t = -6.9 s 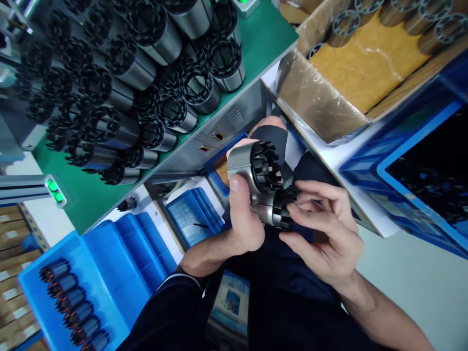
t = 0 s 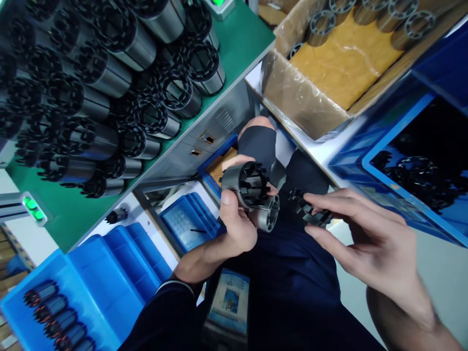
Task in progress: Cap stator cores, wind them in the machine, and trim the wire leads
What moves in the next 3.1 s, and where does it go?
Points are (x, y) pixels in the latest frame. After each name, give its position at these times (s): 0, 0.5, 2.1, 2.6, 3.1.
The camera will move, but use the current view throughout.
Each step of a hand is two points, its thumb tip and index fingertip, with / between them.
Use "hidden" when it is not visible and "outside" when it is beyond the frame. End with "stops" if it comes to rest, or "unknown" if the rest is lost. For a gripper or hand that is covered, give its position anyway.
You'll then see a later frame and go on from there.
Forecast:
steel stator core: (238, 182) (226, 187) hidden hidden hidden
black plastic end cap: (253, 183) (245, 188) hidden hidden hidden
black plastic end cap: (310, 209) (278, 212) hidden hidden hidden
left hand: (226, 182)/(252, 163) (225, 200)/(266, 154) (212, 141)/(175, 94) (162, 101)/(137, 62) (167, 70)/outside
right hand: (304, 226)/(303, 201) (275, 228)/(278, 209) unknown

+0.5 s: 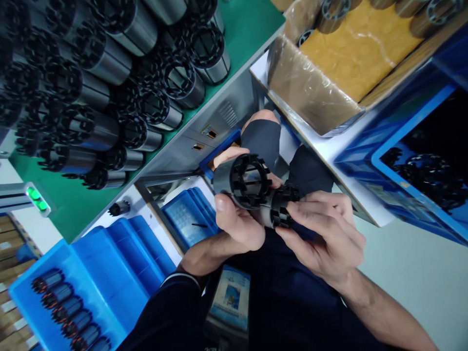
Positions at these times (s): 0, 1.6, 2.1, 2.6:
left hand: (230, 193)/(272, 146) (216, 130)/(178, 78) (163, 88)/(137, 45) (168, 50)/outside

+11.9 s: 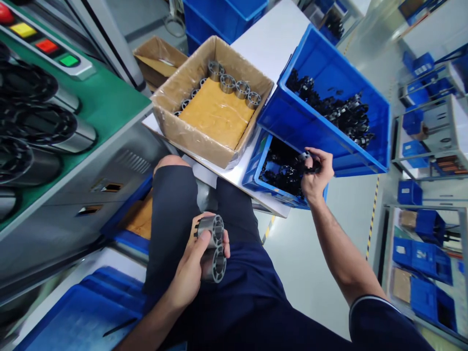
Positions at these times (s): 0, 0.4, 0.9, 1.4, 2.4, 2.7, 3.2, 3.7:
steel stator core: (210, 231) (205, 242) (181, 239) (186, 240) (158, 239) (138, 250) (119, 253) (104, 266)
steel stator core: (214, 265) (206, 271) (189, 286) (188, 284) (181, 273) (186, 268) (179, 266) (163, 271)
black plastic end cap: (197, 230) (190, 245) (166, 244) (170, 242) (139, 242) hidden hidden hidden
black plastic end cap: (310, 162) (222, 241) (200, 241) (203, 240) (182, 236) (169, 242) (155, 241) (140, 253)
black plastic end cap: hidden (249, 249) (225, 268) (228, 266) (226, 249) (202, 257) (191, 256) (183, 262)
left hand: (209, 225)/(211, 218) (231, 263)/(210, 217) (184, 254)/(191, 217) (177, 245)/(194, 217) (135, 254)/(184, 229) (110, 282)/(214, 219) (90, 297)/(208, 213) (82, 289)/(164, 238)
right hand: (309, 157)/(305, 152) (230, 245)/(215, 238) (207, 273)/(198, 231) (209, 269)/(199, 225) (222, 245)/(206, 234) (208, 249)/(198, 248) (198, 280)/(187, 235) (192, 291)/(188, 240)

